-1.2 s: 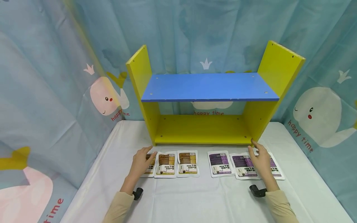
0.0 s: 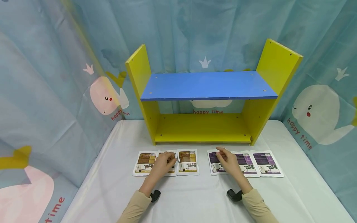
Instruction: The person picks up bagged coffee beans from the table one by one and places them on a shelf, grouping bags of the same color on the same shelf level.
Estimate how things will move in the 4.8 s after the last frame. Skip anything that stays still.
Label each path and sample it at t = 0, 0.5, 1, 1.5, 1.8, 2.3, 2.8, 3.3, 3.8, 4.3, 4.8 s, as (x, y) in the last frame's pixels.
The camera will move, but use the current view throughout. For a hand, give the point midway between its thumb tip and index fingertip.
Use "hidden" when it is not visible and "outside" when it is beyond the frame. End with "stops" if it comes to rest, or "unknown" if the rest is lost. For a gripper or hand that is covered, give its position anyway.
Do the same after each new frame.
brown and white coffee bag: (188, 162) (188, 162) (188, 162) (189, 160) (190, 159) (194, 154) (199, 149) (206, 145) (211, 141) (217, 136) (224, 130)
left hand: (172, 158) (177, 160) (179, 161) (179, 161) (181, 160) (184, 156) (189, 152) (195, 148) (201, 144) (205, 141) (211, 136)
right hand: (214, 152) (202, 158) (194, 161) (193, 164) (195, 162) (200, 158) (206, 153) (213, 149) (219, 146) (228, 144) (235, 137)

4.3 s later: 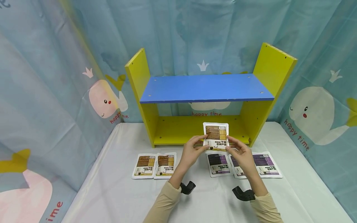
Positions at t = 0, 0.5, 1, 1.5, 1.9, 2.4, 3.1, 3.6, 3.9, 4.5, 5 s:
brown and white coffee bag: (216, 138) (222, 132) (228, 126) (232, 118) (234, 110) (236, 103) (239, 92) (240, 86) stops
left hand: (205, 142) (210, 137) (215, 133) (219, 124) (221, 117) (223, 109) (228, 98) (228, 90) (229, 87) (232, 88) (232, 88)
right hand: (227, 145) (233, 138) (239, 135) (244, 127) (247, 120) (249, 112) (252, 99) (252, 90) (252, 88) stops

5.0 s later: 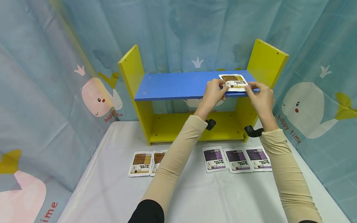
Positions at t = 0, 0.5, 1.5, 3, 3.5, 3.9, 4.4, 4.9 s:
left hand: (226, 84) (224, 83) (214, 99) (193, 124) (186, 132) (182, 137) (179, 143) (172, 149)
right hand: (246, 83) (248, 86) (235, 100) (209, 124) (201, 132) (193, 139) (186, 146) (180, 150)

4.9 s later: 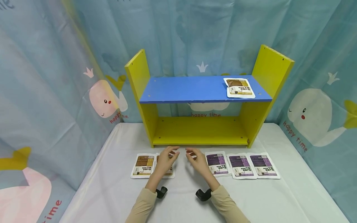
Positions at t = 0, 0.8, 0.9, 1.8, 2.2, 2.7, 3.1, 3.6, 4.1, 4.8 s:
brown and white coffee bag: (165, 165) (165, 165) (165, 165) (165, 165) (165, 165) (165, 165) (167, 163) (170, 160) (173, 155) (179, 148)
left hand: (175, 152) (161, 159) (158, 160) (153, 168) (154, 168) (155, 170) (157, 170) (160, 167) (163, 161) (167, 154)
right hand: (183, 153) (175, 165) (174, 166) (171, 172) (170, 173) (172, 172) (173, 170) (175, 167) (180, 162) (186, 157)

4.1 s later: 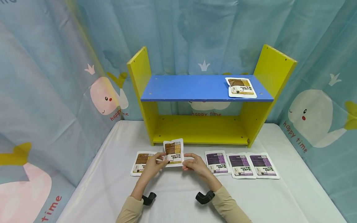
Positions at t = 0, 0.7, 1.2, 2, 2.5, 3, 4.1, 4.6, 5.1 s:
brown and white coffee bag: (173, 153) (179, 147) (183, 143) (189, 136) (193, 131) (197, 126) (201, 109) (202, 102) (203, 95)
left hand: (163, 159) (168, 152) (172, 148) (177, 141) (181, 137) (183, 132) (186, 115) (187, 109) (190, 100)
right hand: (180, 161) (186, 156) (190, 151) (198, 145) (202, 141) (207, 137) (212, 119) (213, 111) (214, 102)

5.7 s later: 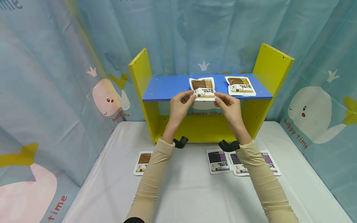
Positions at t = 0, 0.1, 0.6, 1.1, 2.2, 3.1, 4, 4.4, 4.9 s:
left hand: (192, 94) (192, 93) (194, 91) (197, 90) (198, 92) (195, 98) (190, 115) (188, 121) (185, 127)
right hand: (213, 96) (213, 95) (213, 93) (212, 91) (212, 92) (216, 95) (208, 113) (203, 119) (199, 125)

